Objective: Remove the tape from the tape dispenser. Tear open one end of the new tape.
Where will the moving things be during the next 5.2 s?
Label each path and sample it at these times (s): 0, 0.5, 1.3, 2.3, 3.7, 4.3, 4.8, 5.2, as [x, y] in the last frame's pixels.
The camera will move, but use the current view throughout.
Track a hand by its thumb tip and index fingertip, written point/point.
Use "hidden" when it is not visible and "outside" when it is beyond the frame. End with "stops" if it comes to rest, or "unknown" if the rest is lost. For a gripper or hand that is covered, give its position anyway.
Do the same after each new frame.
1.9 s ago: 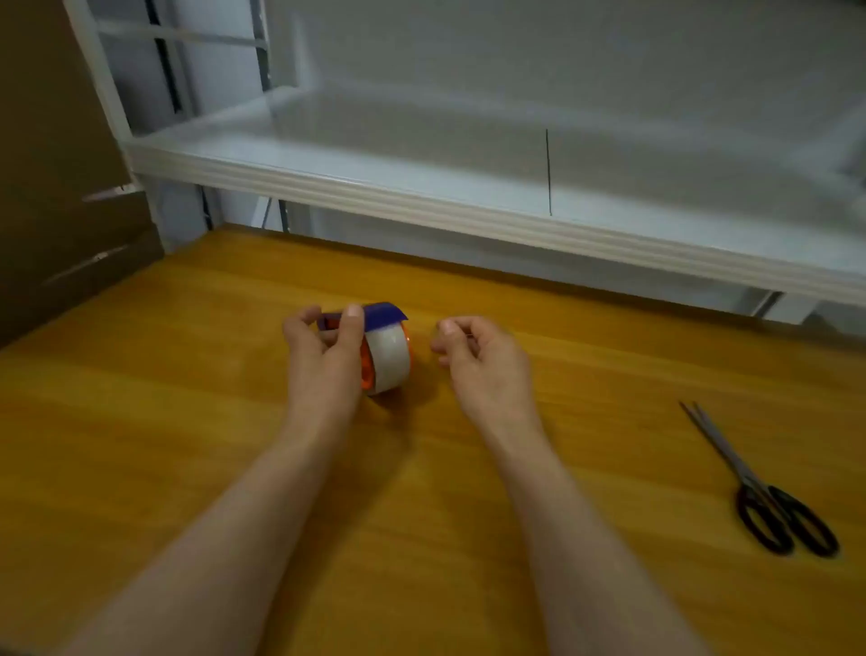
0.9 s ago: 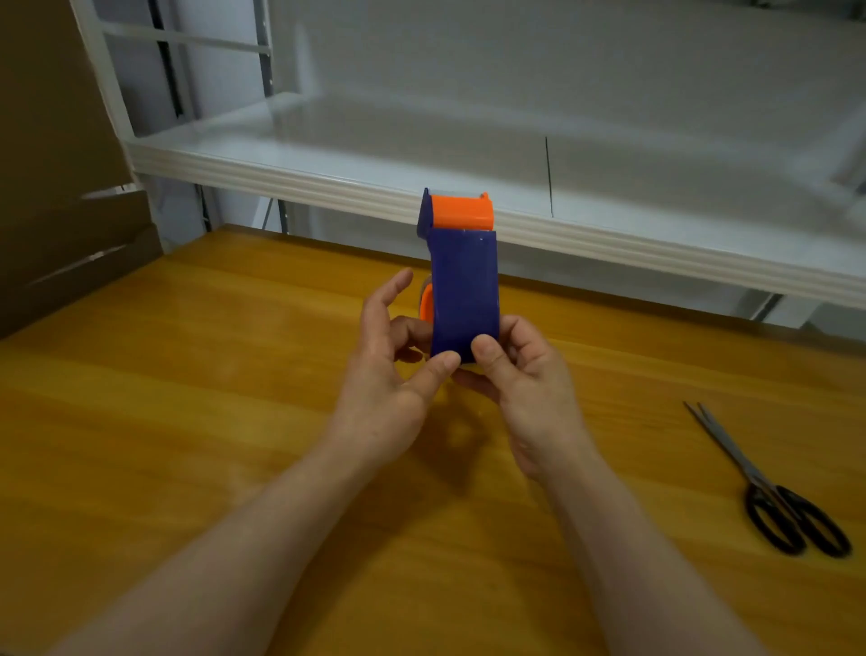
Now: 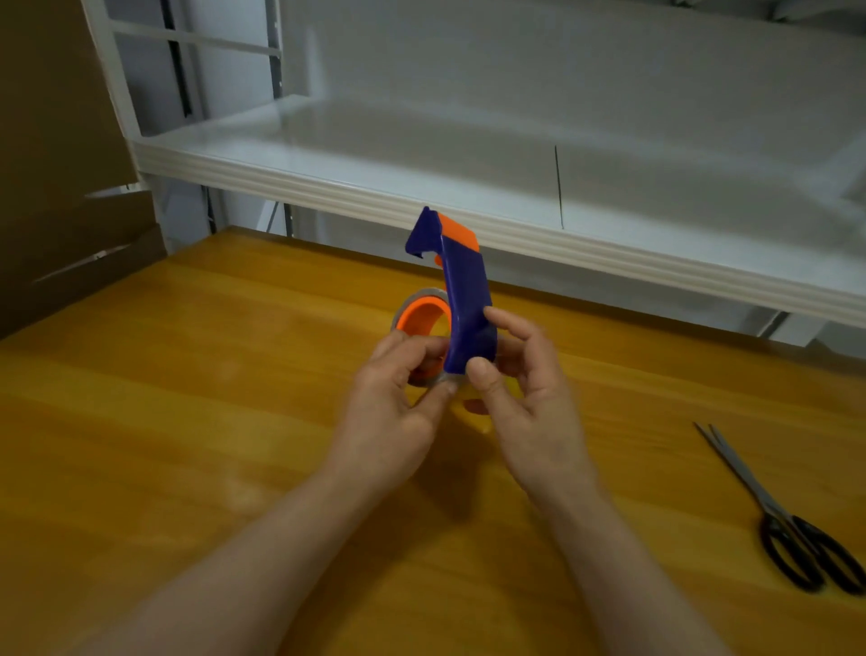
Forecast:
blue and orange tape dispenser: [453, 300] [457, 301] [488, 306] [501, 322] [506, 334] [495, 339] [437, 349] [410, 359]
thin whitish tape roll: [422, 329] [424, 334] [457, 350] [473, 356] [333, 334] [295, 331] stops
left hand: [460, 381]/[464, 346] [455, 383]/[464, 349] [458, 395]/[462, 360] [473, 387]/[466, 356] [314, 362]/[338, 336] [421, 329]/[394, 287] [454, 399]/[417, 316] [420, 406]/[390, 318]
right hand: [469, 365]/[487, 310] [465, 375]/[486, 322] [535, 337]/[510, 328] [548, 325]/[489, 335] [567, 327]/[511, 336] [557, 331]/[496, 341] [499, 350]/[466, 360] [454, 399]/[454, 369]

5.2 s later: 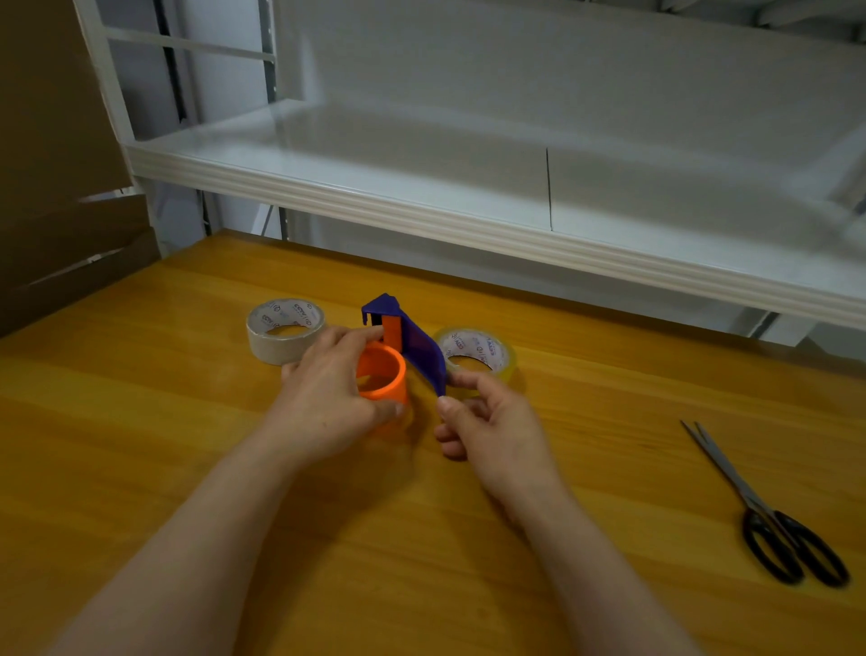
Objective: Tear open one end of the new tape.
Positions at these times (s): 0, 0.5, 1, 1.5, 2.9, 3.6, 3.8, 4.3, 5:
blue and orange tape dispenser: [396, 357] [392, 365] [398, 364] [395, 366] [374, 372] stops
yellow tape roll: [475, 358] [475, 358] [469, 361] [491, 341] [506, 338] [477, 351] [484, 349] [494, 349] [497, 351]
left hand: [409, 404]/[380, 318] [390, 411]/[370, 313] [423, 391]/[398, 308] [415, 357]/[401, 304] [501, 349]/[509, 326] [458, 322]/[482, 331] [476, 335]/[493, 326] [486, 350]/[503, 330] [499, 366]/[505, 327]
right hand: [442, 397]/[443, 368] [440, 406]/[434, 383] [472, 393]/[480, 339] [496, 359]/[496, 344] [506, 336]/[507, 329] [483, 349]/[469, 320] [491, 348]/[476, 319] [499, 339]/[484, 316] [507, 339]/[480, 322]

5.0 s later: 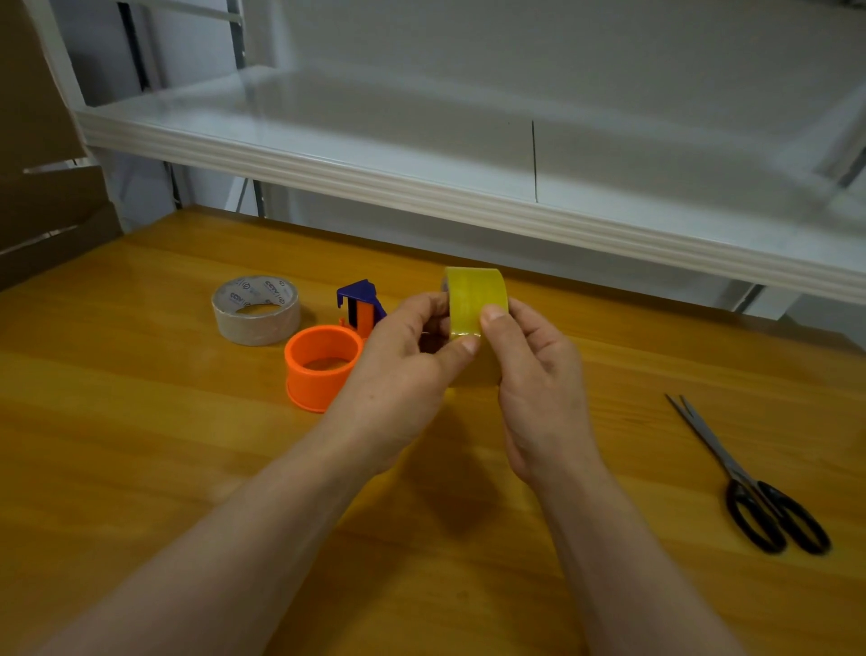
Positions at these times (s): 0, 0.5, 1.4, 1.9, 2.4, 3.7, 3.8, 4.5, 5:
yellow tape roll: [476, 323] [457, 322] [461, 323] [458, 321] [473, 322] [450, 325] [454, 324] [464, 329] [455, 325]
left hand: [479, 339]/[485, 298] [447, 310]/[468, 303] [450, 320]/[473, 303] [456, 307]/[474, 300] [475, 343]/[486, 301] [438, 304]/[462, 302] [443, 312]/[465, 299] [444, 327]/[471, 309] [441, 313]/[465, 300]
right hand: [487, 311]/[458, 293] [465, 318]/[441, 286] [468, 319]/[445, 287] [473, 320]/[458, 281] [484, 321]/[474, 308] [457, 326]/[440, 318] [457, 325]/[443, 316] [470, 315]/[452, 306] [462, 326]/[441, 306]

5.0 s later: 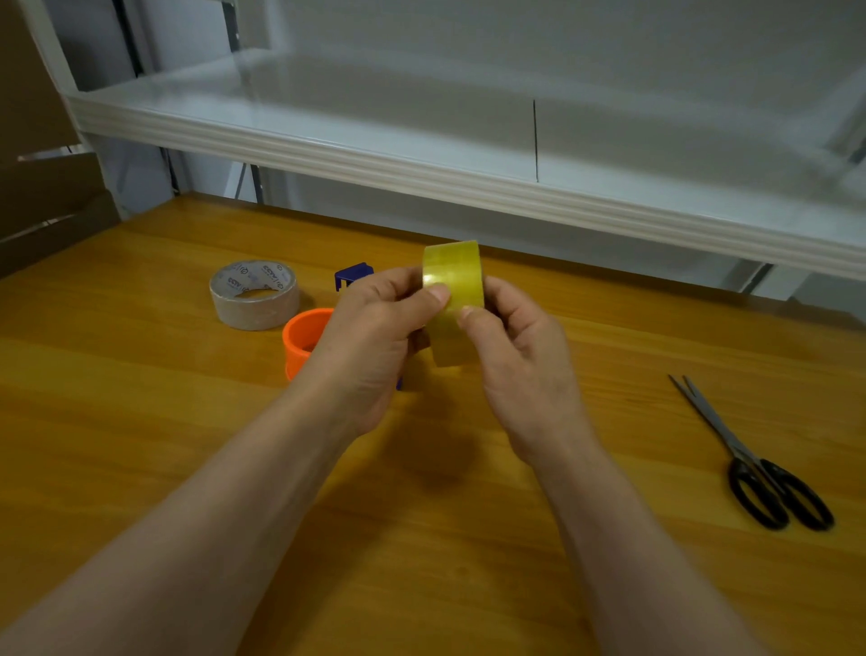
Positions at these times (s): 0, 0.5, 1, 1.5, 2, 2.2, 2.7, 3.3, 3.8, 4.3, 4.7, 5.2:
yellow tape roll: [453, 303] [462, 306] [455, 308] [461, 315] [452, 312] [451, 313] [455, 314] [453, 320] [464, 314] [481, 305] stops
left hand: [438, 292]/[463, 278] [452, 306]/[470, 279] [441, 307]/[461, 285] [445, 308]/[466, 291] [443, 302]/[465, 292] [439, 304]/[454, 297] [443, 313]/[461, 296] [425, 317]/[449, 302] [445, 321]/[477, 290] [481, 340]/[495, 284] stops
right hand: [459, 304]/[438, 284] [473, 297]/[445, 282] [464, 306]/[440, 290] [470, 301]/[446, 295] [457, 303]/[438, 300] [456, 306]/[438, 300] [464, 311]/[441, 301] [460, 314]/[436, 305] [472, 305]/[445, 299] [463, 315]/[459, 296] [468, 323]/[457, 300] [463, 313]/[459, 289]

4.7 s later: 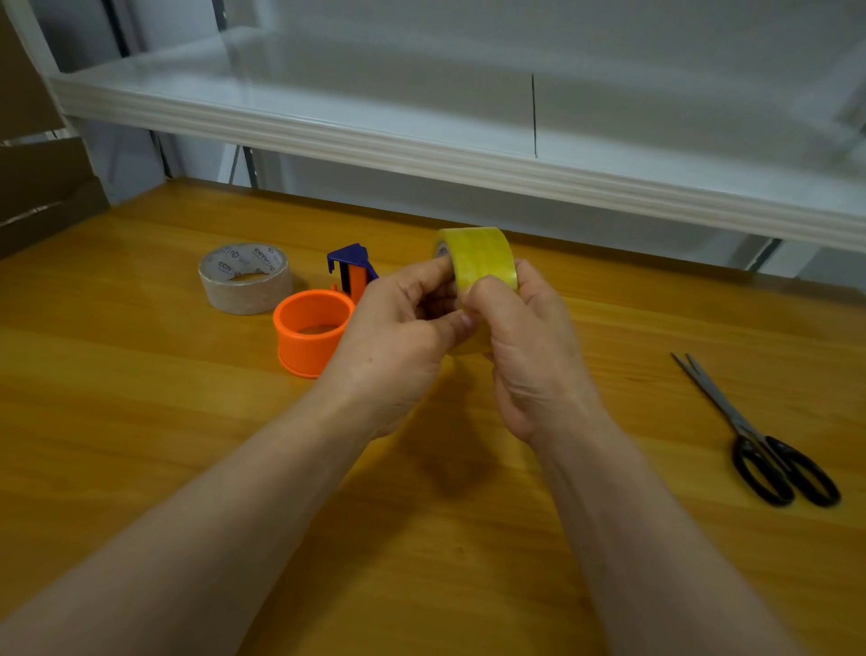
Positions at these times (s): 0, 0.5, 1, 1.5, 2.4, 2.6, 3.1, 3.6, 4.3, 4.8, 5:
yellow tape roll: [476, 280] [474, 278] [468, 281] [472, 269] [467, 266] [459, 267] [463, 273] [467, 279] [468, 273] stops
left hand: [474, 321]/[493, 266] [475, 317]/[491, 260] [462, 295]/[467, 248] [445, 266]/[435, 252] [415, 268]/[404, 270] [419, 269]/[410, 269] [418, 289]/[428, 275] [419, 271]/[423, 261] [428, 270]/[424, 254] [436, 273]/[432, 260] [425, 273]/[426, 260]
right hand: [462, 300]/[452, 277] [457, 289]/[453, 266] [463, 283]/[443, 265] [459, 271]/[451, 246] [440, 282]/[434, 265] [445, 278]/[443, 253] [453, 277]/[444, 260] [456, 279]/[450, 267] [444, 282]/[444, 261] stops

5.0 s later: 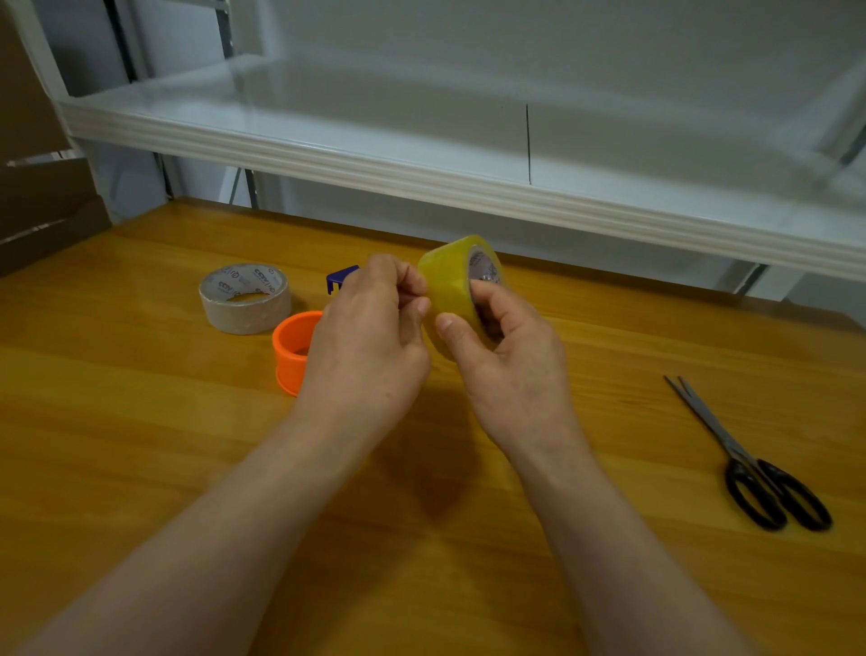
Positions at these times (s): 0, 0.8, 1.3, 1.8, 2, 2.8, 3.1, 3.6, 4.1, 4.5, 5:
yellow tape roll: [461, 296] [468, 297] [451, 295] [451, 296] [452, 303] [451, 309] [449, 311] [454, 310] [470, 334] [459, 315] [326, 257]
left hand: [422, 298]/[424, 285] [443, 299]/[431, 276] [414, 291]/[416, 292] [400, 302]/[412, 288] [405, 314]/[420, 295] [447, 296]/[433, 278] [426, 298]/[429, 296] [419, 295]/[438, 282] [452, 296]/[429, 245] [464, 306]/[455, 265] [320, 223]/[294, 189]
right hand: [440, 310]/[441, 286] [452, 303]/[455, 285] [432, 309]/[437, 279] [445, 304]/[441, 278] [447, 309]/[442, 287] [440, 311]/[462, 276] [432, 320]/[454, 281] [436, 305]/[448, 264] [470, 296]/[479, 282] [468, 286]/[466, 263] [432, 290]/[426, 296]

